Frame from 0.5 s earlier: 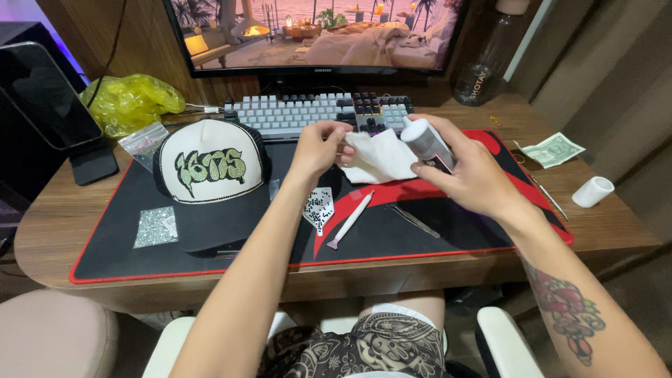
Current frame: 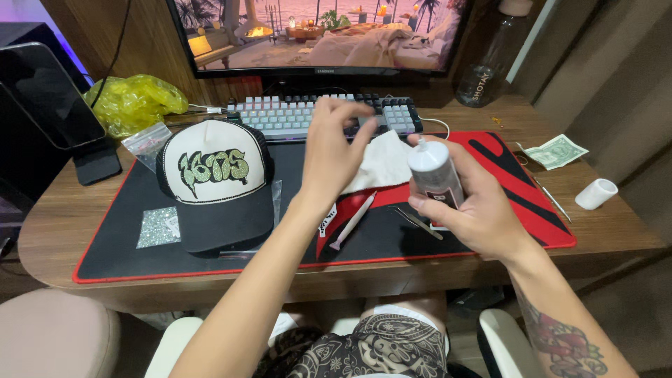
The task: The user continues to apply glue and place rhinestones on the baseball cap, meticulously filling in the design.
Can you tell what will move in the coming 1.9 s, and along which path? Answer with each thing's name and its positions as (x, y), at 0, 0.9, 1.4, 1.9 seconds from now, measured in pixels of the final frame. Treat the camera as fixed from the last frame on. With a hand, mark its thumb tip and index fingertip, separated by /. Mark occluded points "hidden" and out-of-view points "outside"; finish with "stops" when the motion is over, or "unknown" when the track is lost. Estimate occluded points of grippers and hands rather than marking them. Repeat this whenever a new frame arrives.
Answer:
glue tube with white nozzle: (437, 178) (450, 270) (441, 292) (447, 288)
left hand: (373, 120)/(372, 110) (427, 282)/(425, 281) (401, 270)/(402, 280) (385, 256)/(418, 256)
right hand: (409, 207)/(417, 143) (418, 293)/(429, 228) (412, 324)/(408, 263) (414, 326)/(414, 263)

